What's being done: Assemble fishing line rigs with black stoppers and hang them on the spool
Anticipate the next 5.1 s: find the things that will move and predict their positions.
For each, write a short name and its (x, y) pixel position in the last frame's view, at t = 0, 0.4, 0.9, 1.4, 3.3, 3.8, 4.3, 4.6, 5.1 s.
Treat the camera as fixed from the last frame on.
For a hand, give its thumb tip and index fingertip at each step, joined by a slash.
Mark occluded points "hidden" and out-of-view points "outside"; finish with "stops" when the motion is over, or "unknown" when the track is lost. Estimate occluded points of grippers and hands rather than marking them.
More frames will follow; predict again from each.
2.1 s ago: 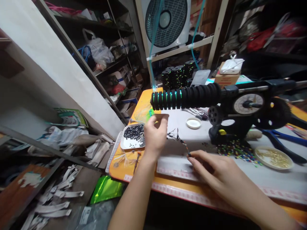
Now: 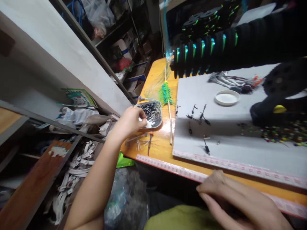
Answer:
fishing line rig with black fittings: (207, 149) (212, 153) (211, 158) (210, 159) hidden hidden (218, 148) (212, 149) (210, 150)
small gold swivel: hidden hidden hidden hidden hidden hidden outside (281, 215) (262, 218)
left hand: (142, 121)/(144, 122) (205, 186)/(191, 177) (210, 195)/(198, 181) (213, 200)/(198, 182) unknown
right hand: (206, 197)/(200, 195) (213, 198)/(220, 213) (220, 217)/outside (222, 218)/outside outside/(305, 161) outside outside (279, 215)/(269, 202) (266, 221)/(269, 206)

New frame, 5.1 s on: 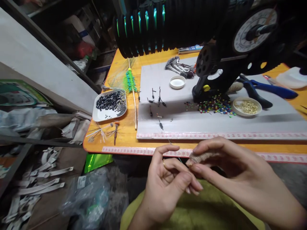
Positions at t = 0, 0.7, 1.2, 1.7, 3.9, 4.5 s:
fishing line rig with black fittings: (161, 126) (159, 123) (160, 127) (168, 136) (170, 139) (159, 143)
small gold swivel: (190, 165) (188, 175) (192, 181) (185, 170) hidden hidden
left hand: (192, 172)/(179, 152) (183, 175)/(171, 160) (185, 177)/(188, 178) (181, 173)/(182, 173) (198, 160)/(200, 152) (174, 158)/(176, 163)
right hand: (192, 166)/(194, 156) (196, 176)/(186, 165) (200, 187)/(196, 192) (188, 168)/(188, 167) (202, 163)/(209, 155) (193, 165)/(182, 161)

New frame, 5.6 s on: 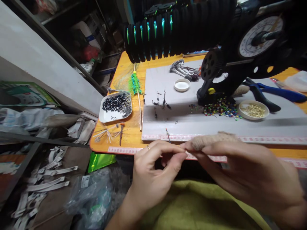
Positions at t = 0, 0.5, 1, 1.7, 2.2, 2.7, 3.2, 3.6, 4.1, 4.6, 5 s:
fishing line rig with black fittings: (169, 139) (170, 137) (167, 140) (167, 136) (169, 139) (166, 138) (166, 136) (168, 136) (168, 134) (170, 139) (163, 132)
small gold swivel: hidden hidden hidden (180, 154) (178, 154) (181, 152) (180, 152) (179, 154) (176, 152) (173, 150) (171, 148)
left hand: (184, 155)/(185, 156) (180, 150)/(180, 156) (182, 158)/(187, 156) (181, 150)/(178, 152) (175, 155)/(175, 158) (177, 156)/(182, 155) (177, 153)/(178, 156) (179, 157)/(178, 158) (182, 158)/(181, 159) (176, 155)/(175, 157) (168, 147)/(163, 144)
right hand: (196, 155)/(193, 152) (186, 157)/(185, 159) (186, 155)/(184, 157) (188, 152)/(179, 147) (191, 152)/(190, 153) (189, 152)/(188, 157) (187, 153)/(185, 159) (186, 155)/(182, 161) (182, 156)/(183, 166) (189, 158)/(178, 155) (177, 144)/(174, 149)

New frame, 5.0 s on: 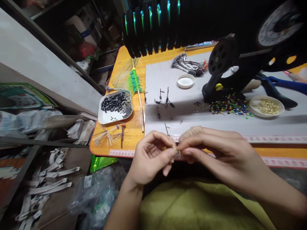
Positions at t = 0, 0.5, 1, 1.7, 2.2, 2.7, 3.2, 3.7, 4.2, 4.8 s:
fishing line rig with black fittings: (168, 134) (170, 132) (174, 136) (181, 140) (169, 138) (162, 135) (164, 136) (168, 135) (172, 136) (172, 136)
small gold swivel: (178, 153) (176, 152) (182, 157) (190, 163) hidden hidden hidden hidden hidden hidden
left hand: (176, 151)/(169, 148) (176, 149)/(169, 147) (170, 161)/(179, 154) (186, 166)/(188, 166) (165, 152)/(166, 153) (153, 153)/(155, 153) stops
right hand: (184, 147)/(181, 153) (183, 152)/(180, 154) (192, 160)/(191, 163) (195, 164)/(196, 169) (180, 159)/(179, 162) (168, 157)/(169, 157) (171, 157)/(172, 158) (179, 158)/(179, 158) (179, 160)/(179, 158) (184, 163)/(178, 158)

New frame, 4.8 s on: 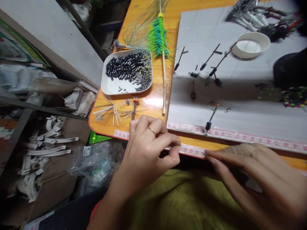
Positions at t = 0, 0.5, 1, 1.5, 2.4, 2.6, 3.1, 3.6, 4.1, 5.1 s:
fishing line rig with black fittings: (208, 126) (206, 126) (207, 125) (249, 145) (241, 156) (234, 162) (258, 145) (240, 142) (260, 141) (245, 143)
small gold swivel: hidden hidden hidden (305, 219) outside outside outside outside outside hidden
left hand: (172, 142)/(175, 146) (171, 142)/(176, 146) (174, 144)/(178, 150) (229, 191)/(246, 199) (306, 178)/outside unknown
right hand: (214, 162)/(210, 157) (212, 163)/(210, 156) (212, 162)/(212, 159) outside/(304, 227) outside (303, 217)/outside outside outside outside outside/(304, 227)

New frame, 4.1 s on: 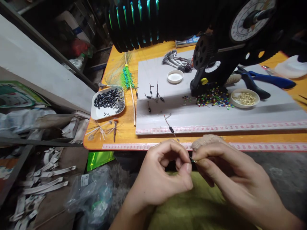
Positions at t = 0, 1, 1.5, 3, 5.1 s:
fishing line rig with black fittings: (171, 130) (156, 131) (156, 132) (162, 139) (167, 137)
small gold swivel: (195, 160) hidden hidden (204, 167) hidden
red-handled scissors: (304, 100) (304, 100) (304, 100) (304, 100) (221, 209)
left hand: (192, 170)/(186, 166) (169, 131)/(178, 140) (169, 134)/(176, 140) (178, 168)/(185, 184) (173, 156)/(183, 166)
right hand: (198, 159)/(195, 164) (196, 158)/(193, 168) (193, 163)/(193, 172) (203, 164)/(202, 170) (214, 218)/(196, 183)

